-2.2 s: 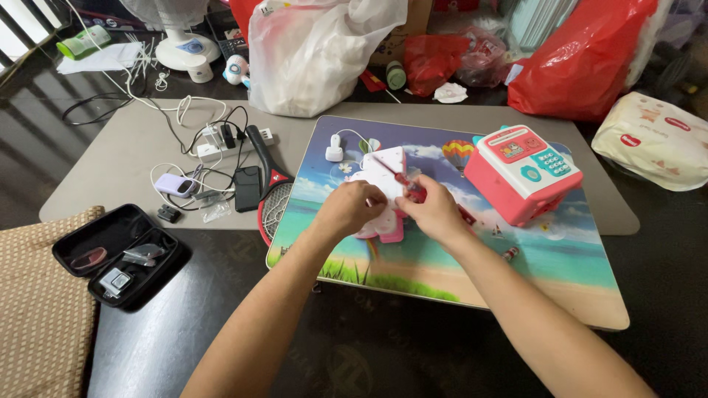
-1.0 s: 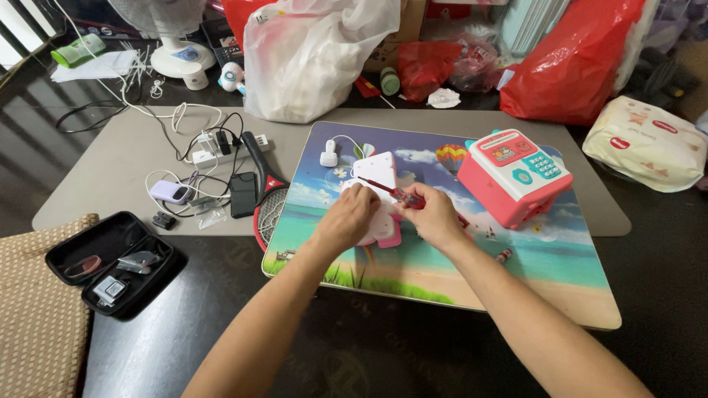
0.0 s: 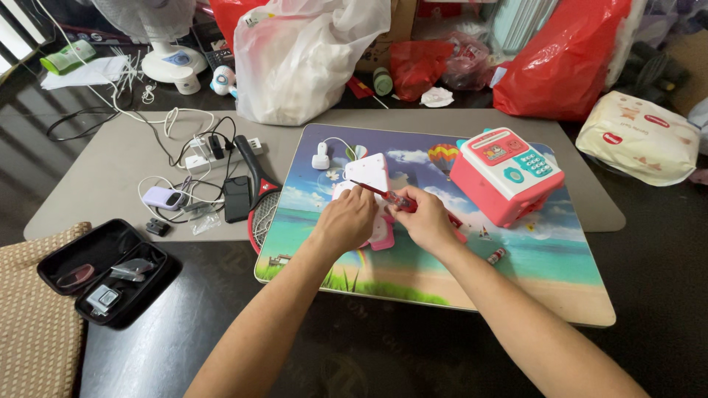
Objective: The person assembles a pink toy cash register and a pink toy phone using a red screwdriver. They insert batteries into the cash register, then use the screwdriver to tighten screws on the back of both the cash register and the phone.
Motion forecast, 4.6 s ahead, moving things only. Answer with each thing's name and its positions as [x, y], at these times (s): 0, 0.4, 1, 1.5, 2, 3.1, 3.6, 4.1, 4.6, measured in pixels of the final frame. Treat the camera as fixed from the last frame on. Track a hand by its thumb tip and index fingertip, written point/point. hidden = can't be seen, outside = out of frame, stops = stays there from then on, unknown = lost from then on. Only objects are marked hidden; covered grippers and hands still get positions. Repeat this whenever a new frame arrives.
red screwdriver: [391, 198] [390, 198] [385, 201] [391, 198] [426, 179] [416, 183] [412, 187] [411, 199] [412, 198]
pink and white toy phone: [365, 201] [365, 201] [364, 200] [364, 202] [363, 201] [365, 188] [364, 183] stops
left hand: [371, 209]/[366, 198] [368, 204]/[355, 208] [368, 211]/[366, 202] [373, 208]/[369, 205] [370, 220]/[372, 211] [375, 223]/[368, 197] [367, 228]/[366, 196] stops
right hand: [391, 207]/[394, 204] [389, 207]/[392, 201] [397, 209]/[390, 199] [387, 206]/[395, 203] [402, 191]/[413, 189] [421, 190]/[414, 176] [421, 194]/[413, 181] [420, 206]/[411, 195] [423, 206]/[413, 194]

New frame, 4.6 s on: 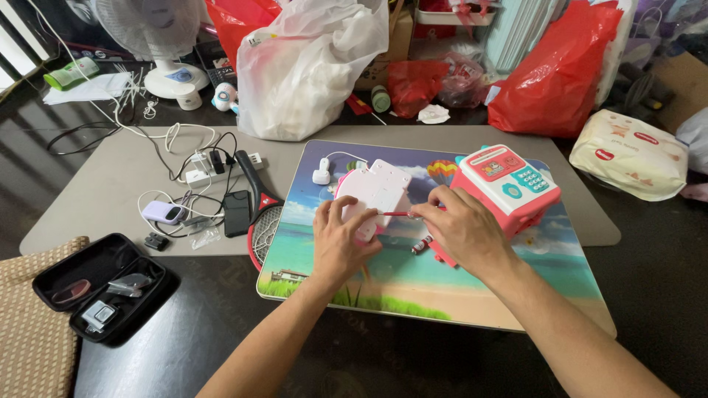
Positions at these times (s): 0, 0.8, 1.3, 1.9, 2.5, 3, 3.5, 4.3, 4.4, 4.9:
right hand: [426, 223]/[417, 210] [426, 227]/[420, 210] [423, 226]/[422, 212] [422, 221]/[426, 215] [420, 219]/[424, 213] [427, 222]/[421, 209] [419, 219]/[420, 209] [416, 211]/[410, 194] stops

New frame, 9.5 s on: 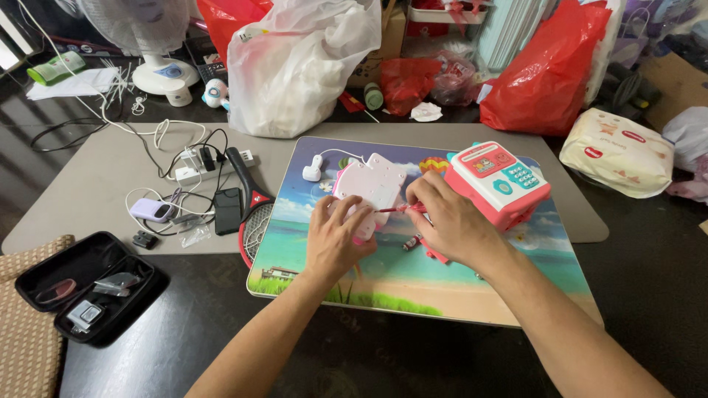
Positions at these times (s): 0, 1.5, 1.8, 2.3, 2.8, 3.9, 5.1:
red screwdriver: [406, 208] [402, 200] [408, 200] [413, 200] [411, 200] [406, 205] [416, 197]
right hand: [409, 214]/[413, 200] [401, 199]/[405, 178] [410, 196]/[414, 178] [419, 199]/[420, 177] [419, 201]/[423, 184] [406, 209]/[412, 194] [416, 195]/[433, 173]

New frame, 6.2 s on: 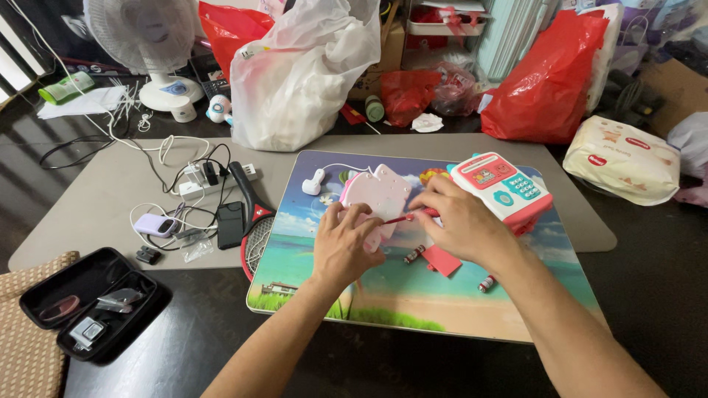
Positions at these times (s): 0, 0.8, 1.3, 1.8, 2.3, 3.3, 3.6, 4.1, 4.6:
right hand: [419, 217]/[416, 207] [409, 218]/[407, 194] [409, 217]/[412, 195] [414, 218]/[417, 201] [423, 218]/[422, 209] [416, 231]/[409, 219] [410, 221]/[406, 210] [406, 220]/[398, 206] [409, 213]/[399, 196]

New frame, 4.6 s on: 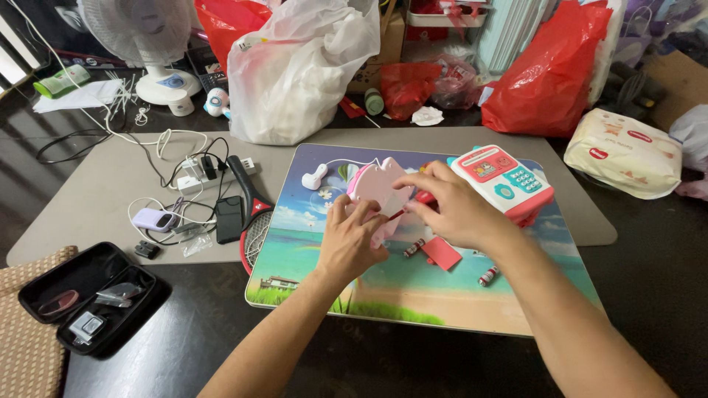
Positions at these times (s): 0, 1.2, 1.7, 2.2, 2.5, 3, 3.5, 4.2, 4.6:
right hand: [411, 208]/[401, 191] [417, 214]/[414, 201] [414, 223]/[409, 213] [420, 232]/[412, 226] [428, 231]/[419, 228] [397, 215]/[402, 199] [403, 210]/[402, 189] [411, 214]/[412, 183] [419, 215]/[418, 195]

